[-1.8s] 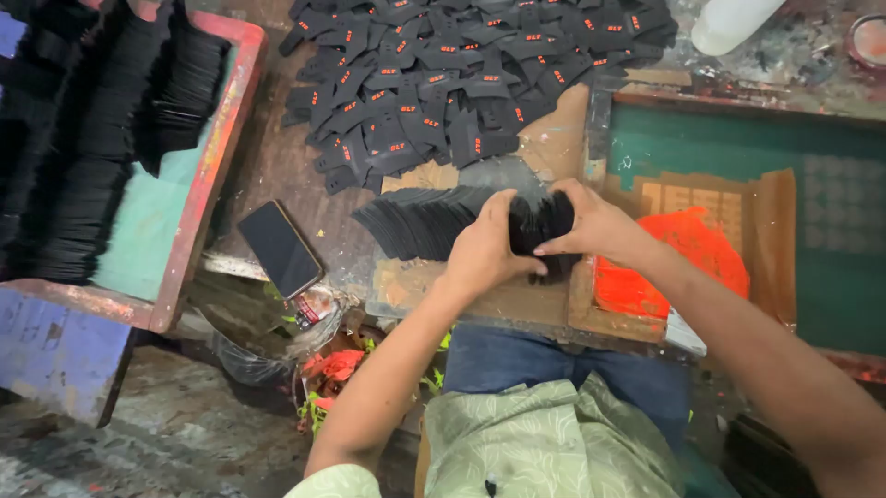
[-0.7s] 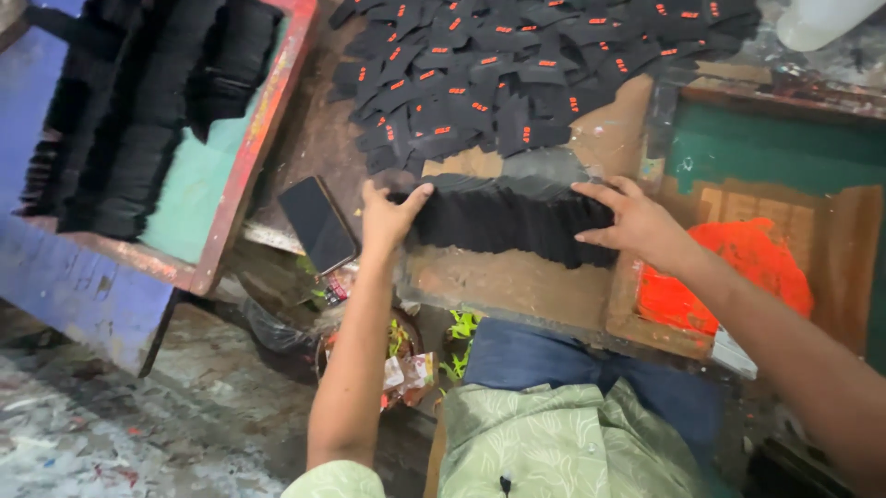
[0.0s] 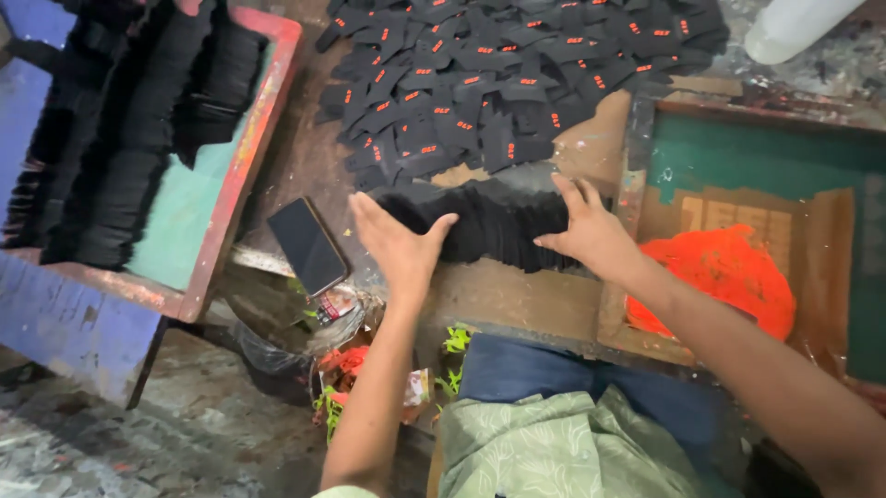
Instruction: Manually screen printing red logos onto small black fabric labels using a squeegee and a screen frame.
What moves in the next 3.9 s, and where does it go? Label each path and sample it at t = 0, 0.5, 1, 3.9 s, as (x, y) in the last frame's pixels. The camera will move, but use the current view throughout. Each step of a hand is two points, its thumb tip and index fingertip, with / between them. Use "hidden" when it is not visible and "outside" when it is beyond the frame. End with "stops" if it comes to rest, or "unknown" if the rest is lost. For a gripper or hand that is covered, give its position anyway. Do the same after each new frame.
stack of black fabric labels: (473, 225) (470, 210) (522, 226) (522, 226)
wooden screen frame with orange ink: (782, 242) (782, 242) (870, 273) outside
small white squeegee: (712, 325) (721, 317) (766, 345) hidden
black fabric label with red logo: hidden hidden (611, 217) (683, 271)
left hand: (454, 216)/(360, 191) (567, 215)/(560, 184) (649, 333)/(613, 271) (677, 380)/(669, 311)
right hand: (536, 244)/(553, 175) (689, 329)/(711, 290) (764, 400)/(766, 359) outside

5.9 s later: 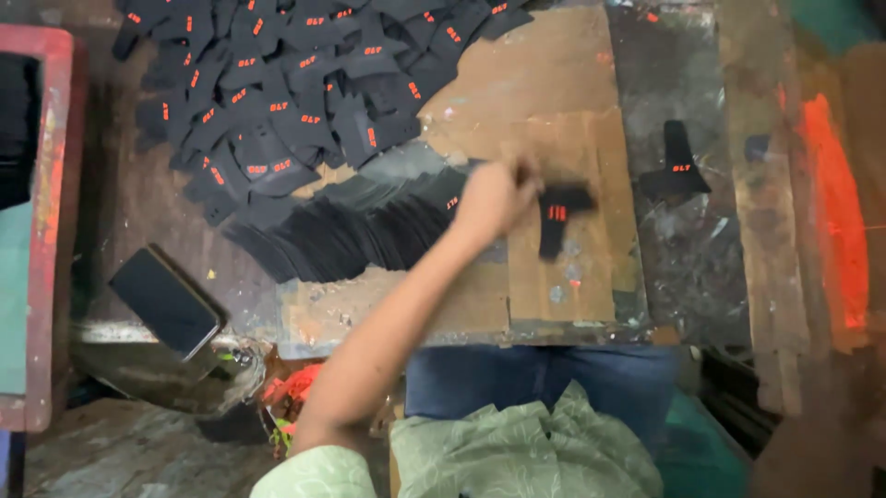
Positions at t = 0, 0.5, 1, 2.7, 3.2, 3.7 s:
black fabric label with red logo: (448, 199) (510, 160) (568, 195) (516, 47) hidden hidden
black fabric label with red logo: hidden (457, 174) (457, 174) hidden (542, 193) (558, 192)
left hand: (537, 179)/(527, 169) (550, 241)/(516, 187) (591, 303)/(578, 245) (501, 108)/(473, 90) (575, 288)/(543, 224) (576, 307)/(568, 234)

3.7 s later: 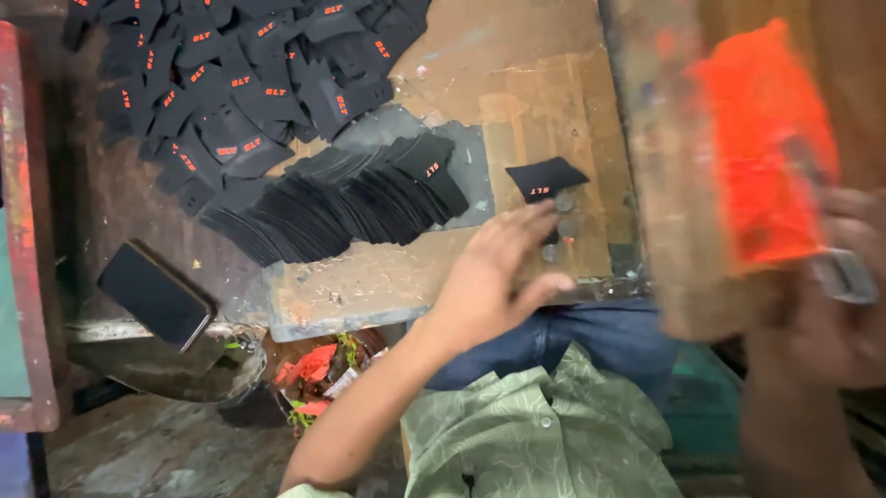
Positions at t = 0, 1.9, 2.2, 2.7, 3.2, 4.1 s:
wooden screen frame with orange ink: hidden hidden (751, 109) (784, 130) (794, 121) (671, 124)
black fabric label with red logo: (432, 169) (411, 155) (413, 162) (507, 158) (545, 174) hidden
left hand: (571, 303)/(558, 227) (475, 222)/(413, 172) (528, 247)/(477, 191) (557, 261)/(522, 202) (578, 289)/(557, 216) (507, 250)/(467, 210)

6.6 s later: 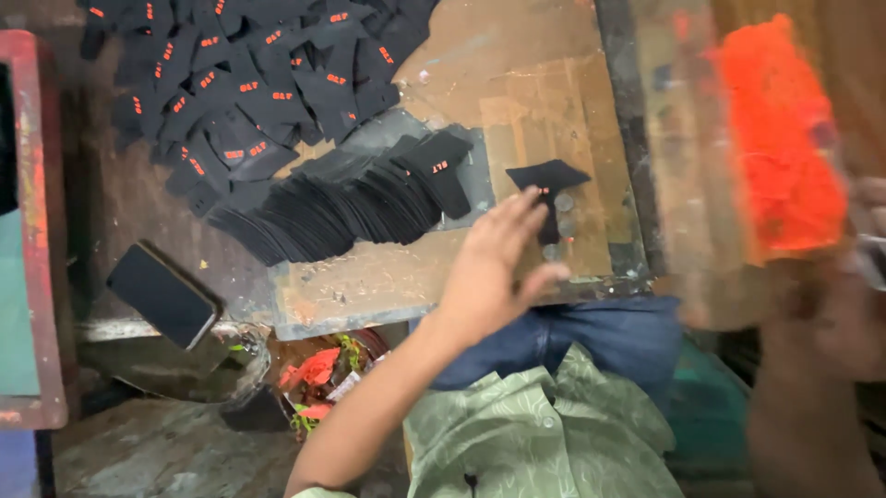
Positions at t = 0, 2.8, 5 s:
left hand: (564, 276)/(542, 207) (562, 298)/(549, 227) (530, 250)/(476, 196)

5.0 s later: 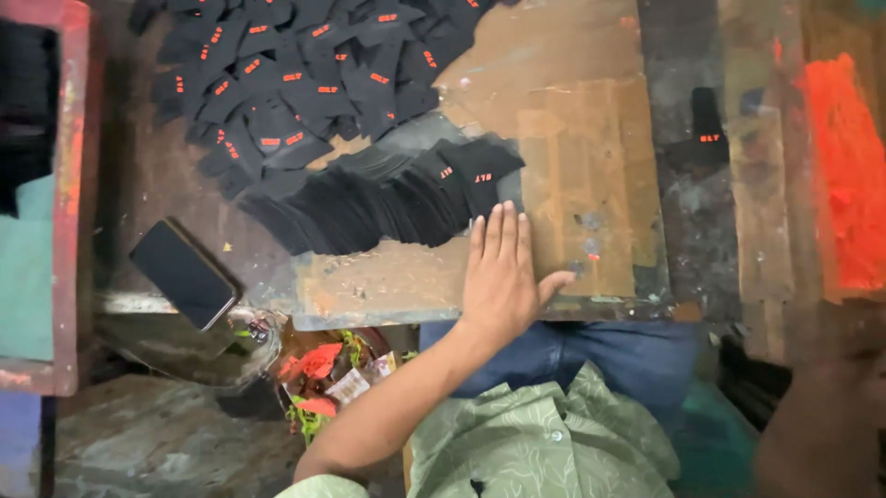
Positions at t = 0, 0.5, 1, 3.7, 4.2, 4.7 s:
wooden screen frame with orange ink: hidden hidden (881, 170) hidden hidden (842, 175)
black fabric label with red logo: (485, 173) (604, 189) (605, 197) hidden hidden hidden
black fabric label with red logo: (444, 172) (444, 172) (444, 172) (444, 172) (555, 163) (591, 192)
left hand: (568, 277)/(519, 216) (628, 294)/(589, 227) (608, 292)/(591, 223) (439, 43)/(429, 45) (547, 209)/(548, 180) (580, 267)/(599, 232)

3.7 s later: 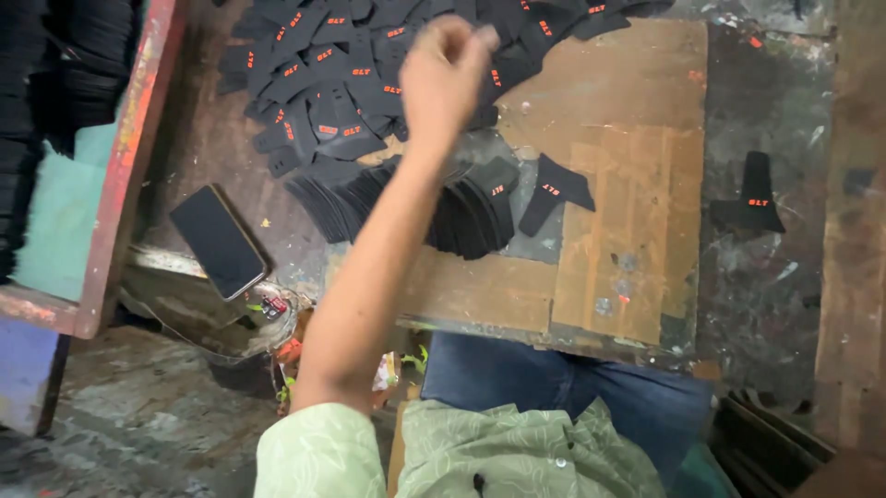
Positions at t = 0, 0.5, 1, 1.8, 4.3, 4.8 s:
wooden screen frame with orange ink: hidden hidden (870, 235) (796, 207) (875, 253) outside
small white squeegee: hidden hidden hidden (626, 260) outside outside
black fabric label with red logo: (554, 190) (592, 191) (628, 224) hidden hidden hidden
black fabric label with red logo: (496, 187) (496, 187) (496, 187) (496, 187) (626, 239) (616, 233)
left hand: (498, 59)/(485, 60) (579, 236)/(584, 207) (609, 298)/(633, 266) (576, 286)/(552, 247) (632, 331)/(629, 270) (622, 334)/(614, 281)

